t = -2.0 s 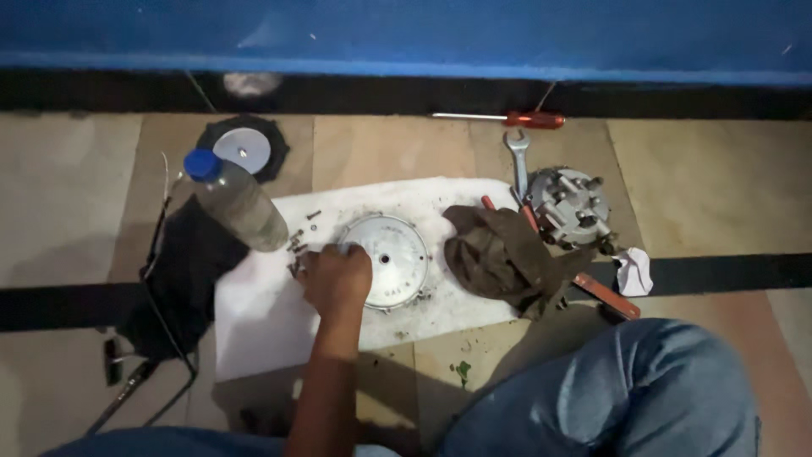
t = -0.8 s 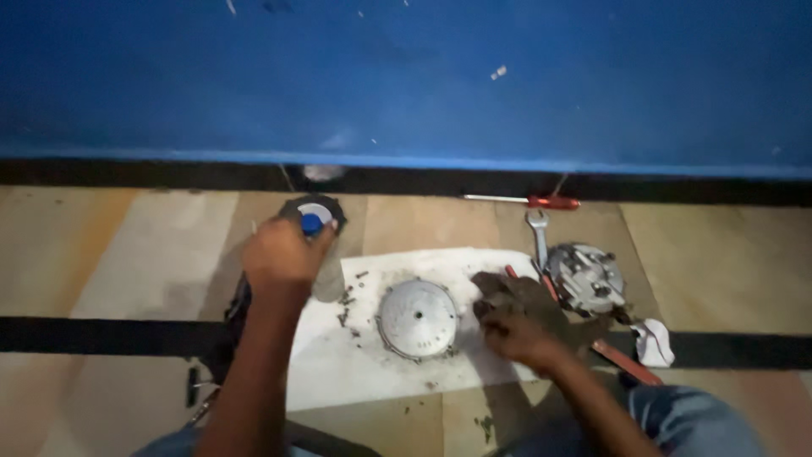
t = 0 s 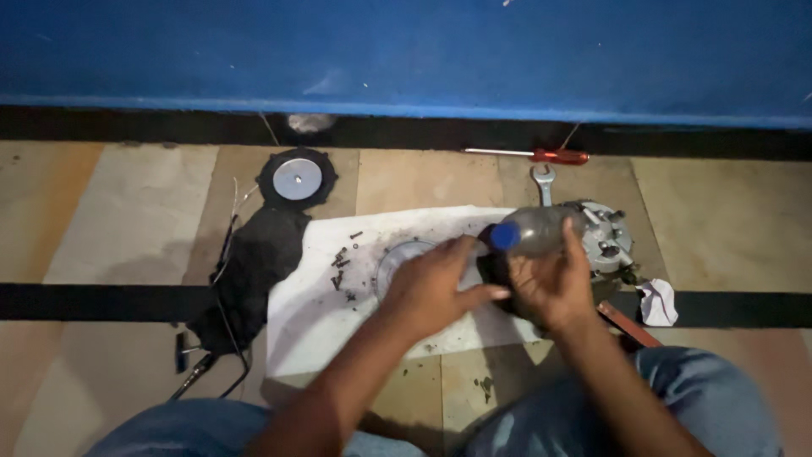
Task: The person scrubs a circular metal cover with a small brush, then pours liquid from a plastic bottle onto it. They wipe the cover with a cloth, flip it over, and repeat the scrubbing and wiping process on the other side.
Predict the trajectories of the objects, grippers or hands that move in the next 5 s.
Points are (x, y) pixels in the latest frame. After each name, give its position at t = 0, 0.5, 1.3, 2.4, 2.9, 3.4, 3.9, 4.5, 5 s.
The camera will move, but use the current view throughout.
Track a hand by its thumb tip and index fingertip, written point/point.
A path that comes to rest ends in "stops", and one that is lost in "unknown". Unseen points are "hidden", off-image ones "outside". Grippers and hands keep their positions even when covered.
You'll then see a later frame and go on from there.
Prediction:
clear plastic bottle with blue cap: (540, 231) (539, 233) (529, 235) (536, 241) (538, 241) (533, 242) (534, 238) (524, 240) (521, 242)
left hand: (490, 289)/(467, 244) (416, 334)/(424, 263) (413, 327)/(425, 265) (409, 327)/(413, 257) (410, 327)/(404, 256) (399, 315)/(418, 262) (408, 308)/(390, 264) (423, 292)/(388, 256) (425, 286)/(393, 234)
right hand: (568, 221)/(529, 226) (566, 220)/(539, 222) (519, 231)/(535, 224) (553, 227)/(532, 234) (555, 226)/(534, 232) (552, 225)/(530, 232) (547, 224)/(527, 231) (515, 235)/(524, 232) (516, 237)/(519, 238)

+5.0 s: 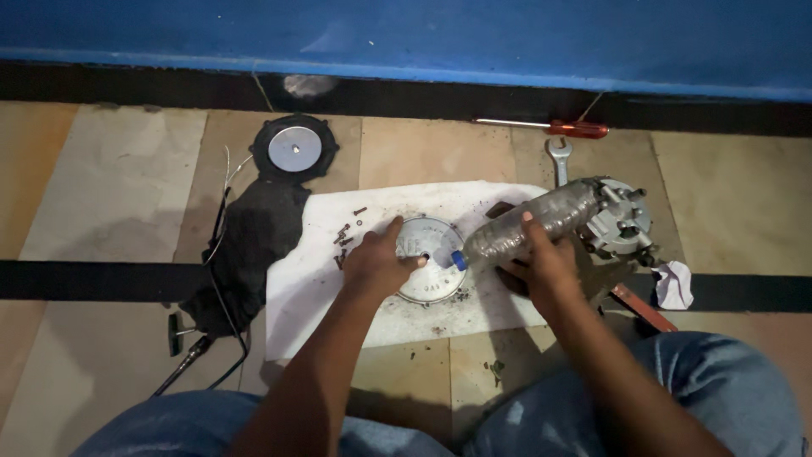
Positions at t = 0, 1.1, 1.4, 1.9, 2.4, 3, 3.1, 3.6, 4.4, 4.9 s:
left hand: (431, 267)/(397, 212) (428, 283)/(396, 217) (427, 280)/(397, 214) (435, 287)/(398, 215) (436, 279)/(397, 213) (429, 247)/(399, 215) (430, 249)/(399, 215) (429, 279)/(402, 211) (420, 301)/(397, 219) (429, 304)/(397, 216)

